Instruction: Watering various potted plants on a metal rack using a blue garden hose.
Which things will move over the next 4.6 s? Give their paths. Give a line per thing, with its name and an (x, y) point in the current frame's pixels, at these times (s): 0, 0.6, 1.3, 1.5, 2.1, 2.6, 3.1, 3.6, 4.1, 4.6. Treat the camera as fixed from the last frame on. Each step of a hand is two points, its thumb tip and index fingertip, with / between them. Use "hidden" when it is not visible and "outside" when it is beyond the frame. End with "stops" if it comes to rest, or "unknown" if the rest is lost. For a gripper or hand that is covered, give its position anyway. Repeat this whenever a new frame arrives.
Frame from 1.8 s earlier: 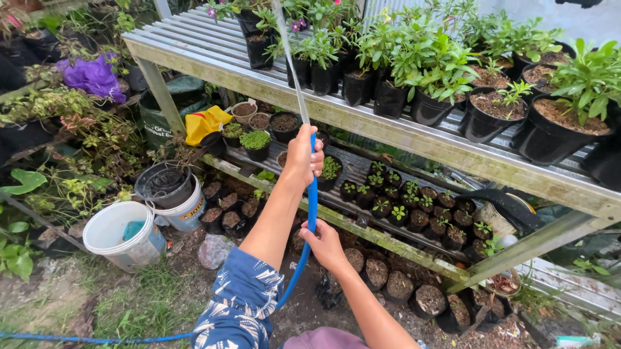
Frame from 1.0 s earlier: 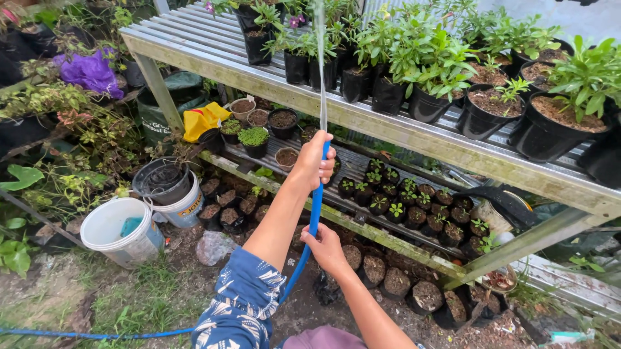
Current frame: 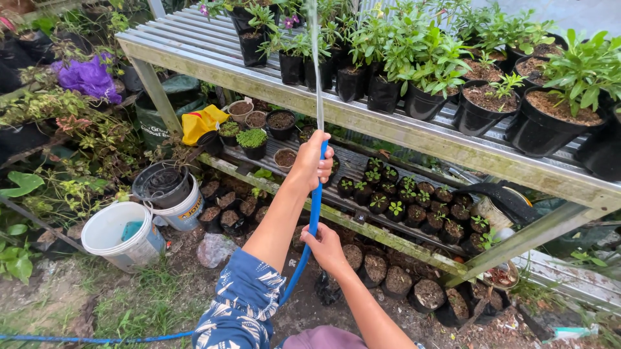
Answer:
blue garden hose: (316, 207) (310, 235) (316, 257) (314, 256) (340, 262) (367, 277) (368, 280) (361, 277) (363, 272) (371, 256)
left hand: (328, 133)/(325, 154) (326, 172)/(322, 191) (332, 192)/(328, 211) (335, 193)/(331, 212) (370, 205)/(364, 223) (406, 221)/(398, 240) (399, 221)/(393, 242) (385, 214)/(382, 234) (388, 211)/(384, 232) (402, 201)/(396, 219)
right hand: (304, 234)/(304, 233) (305, 258)/(308, 239) (318, 276)/(314, 261) (315, 282)/(311, 265) (318, 275)/(317, 271) (345, 280)/(344, 278) (341, 285)/(341, 282) (338, 282)/(339, 284) (338, 279)/(340, 279) (342, 267)/(343, 267)

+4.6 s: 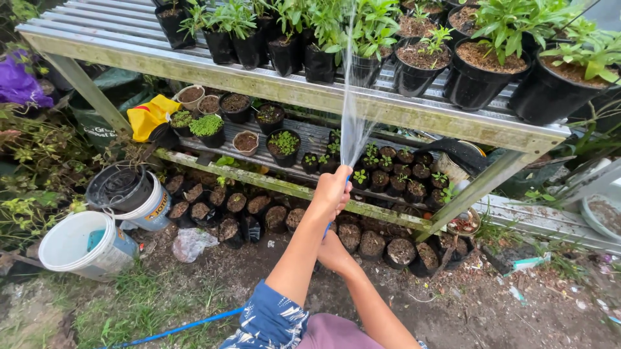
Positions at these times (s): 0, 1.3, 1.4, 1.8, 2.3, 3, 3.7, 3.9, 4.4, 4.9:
blue garden hose: (328, 228) (352, 193) (356, 186) (372, 168) (372, 144) (369, 127) (372, 128) (368, 133) (312, 124) (234, 126)
left hand: (349, 169)/(345, 188) (372, 127)/(368, 146) (375, 120)/(372, 139) (383, 104)/(384, 122) (384, 81)/(384, 98) (367, 75)/(372, 89) (367, 74)/(374, 89) (365, 80)/(371, 94) (323, 61)/(323, 77) (254, 62)/(249, 77)
right hand: (303, 242)/(306, 242) (331, 209)/(331, 212) (336, 203)/(338, 205) (358, 183)/(355, 186) (358, 159)/(353, 169) (359, 143)/(353, 155) (360, 147)/(352, 154) (357, 152)/(350, 159) (349, 138)/(340, 131) (315, 137)/(315, 103)

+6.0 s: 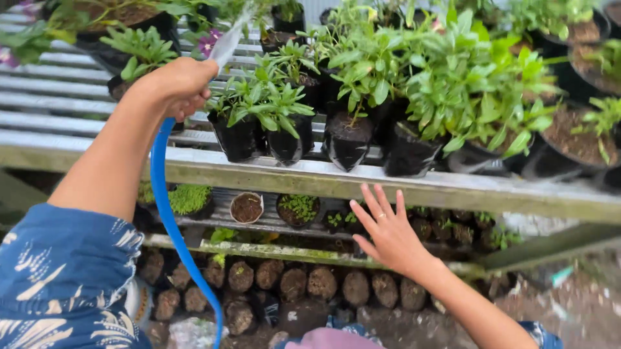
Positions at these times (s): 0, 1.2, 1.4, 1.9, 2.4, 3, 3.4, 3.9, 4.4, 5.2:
blue garden hose: (160, 189) (215, 151) (197, 151) (148, 197) (252, 278) outside outside outside outside outside
left hand: (217, 75)/(206, 96) (287, 49)/(276, 67) (264, 47)/(253, 66) (218, 87)/(207, 108) (301, 155)/(292, 181) (345, 262)/(343, 289) (438, 345)/outside outside outside outside
right hand: (355, 240)/(353, 204) (335, 245)/(342, 211) (336, 245)/(343, 212) (340, 260)/(345, 229) (358, 304)/(362, 270) outside/(383, 313) outside outside outside outside

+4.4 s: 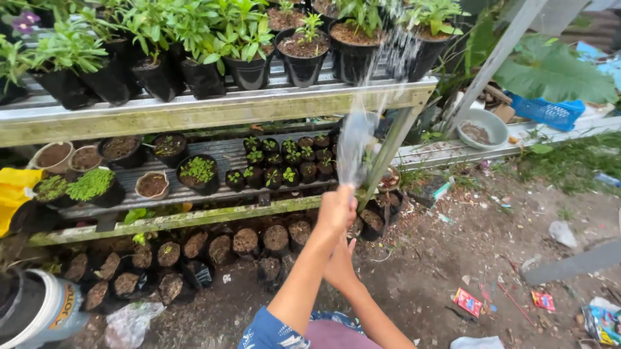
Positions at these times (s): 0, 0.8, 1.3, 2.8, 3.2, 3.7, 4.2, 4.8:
blue garden hose: (239, 307) (319, 252) (315, 252) outside outside outside (306, 334) (293, 338)
left hand: (349, 186)/(351, 207) (339, 188)/(339, 209) (328, 183)/(331, 204) (307, 269)/(310, 287) (334, 270)/(333, 287) (344, 279)/(342, 297) (328, 269)/(328, 287) (307, 275)/(308, 292)
right hand: (309, 250)/(330, 219) (301, 253)/(326, 225) (299, 253)/(328, 224) (328, 269)/(344, 242) (402, 290)/(424, 272) (415, 291)/(437, 277) (396, 279)/(414, 263) (381, 280)/(397, 263)

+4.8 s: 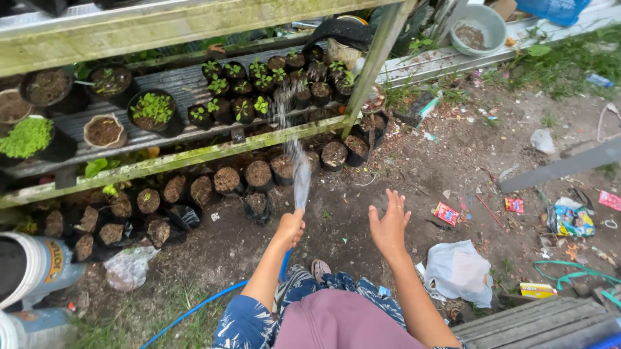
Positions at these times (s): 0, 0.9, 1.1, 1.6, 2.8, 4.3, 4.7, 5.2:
blue garden hose: (285, 264) (239, 284) (242, 282) (247, 278) (243, 281) (183, 299) (148, 297) (125, 289)
left hand: (296, 205)/(298, 222) (354, 207)/(352, 222) (358, 205)/(355, 220) (361, 205)/(358, 220) (352, 210)/(351, 226) (143, 244)/(161, 257) (112, 232)/(129, 246) (85, 231)/(100, 244)
right hand: (372, 208)/(389, 190) (397, 229)/(419, 213) (404, 233)/(427, 218) (405, 232)/(428, 218) (396, 228)/(417, 213) (213, 221)/(213, 193) (152, 229)/(150, 201) (133, 226)/(131, 199)

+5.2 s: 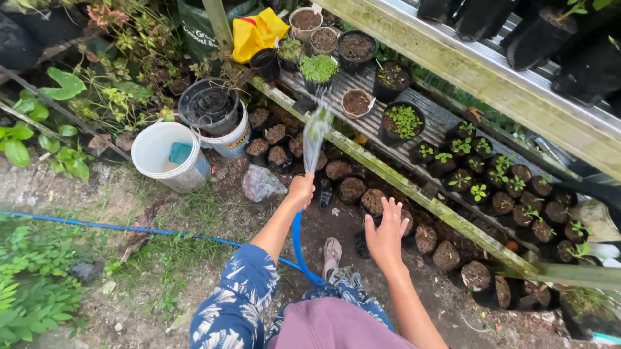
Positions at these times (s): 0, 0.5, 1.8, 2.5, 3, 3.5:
blue garden hose: (297, 236) (295, 205) (251, 194) (250, 201) (235, 177) (207, 177)
left hand: (314, 173)/(313, 190) (310, 146)/(309, 163) (282, 151)/(276, 165) (275, 153)/(273, 169) (215, 118)/(225, 130) (179, 115)/(188, 128)
right hand: (367, 218)/(384, 199) (365, 168)/(381, 153) (313, 156)/(331, 144) (311, 152)/(328, 140) (288, 141)/(303, 122) (258, 144)/(265, 124)

